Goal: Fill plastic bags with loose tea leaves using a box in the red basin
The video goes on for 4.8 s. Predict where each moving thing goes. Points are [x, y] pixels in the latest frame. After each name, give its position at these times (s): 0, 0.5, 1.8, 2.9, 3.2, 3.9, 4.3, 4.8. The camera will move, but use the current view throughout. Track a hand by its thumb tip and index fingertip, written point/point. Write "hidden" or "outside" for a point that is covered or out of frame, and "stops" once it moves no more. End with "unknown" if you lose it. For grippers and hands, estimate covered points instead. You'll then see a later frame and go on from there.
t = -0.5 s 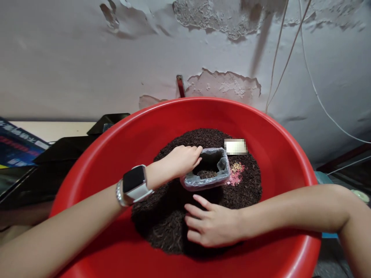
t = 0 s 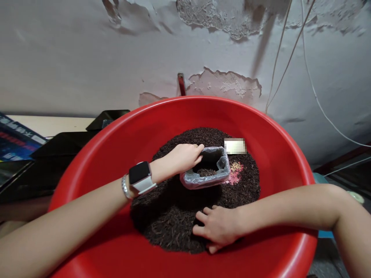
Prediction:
right hand: [206, 255]/[195, 231] [206, 253]/[200, 235] [210, 257]/[200, 229] [190, 214]/[192, 204] [199, 170]/[201, 168] [211, 250]/[202, 220] [210, 245]/[202, 218] [206, 258]/[203, 235]

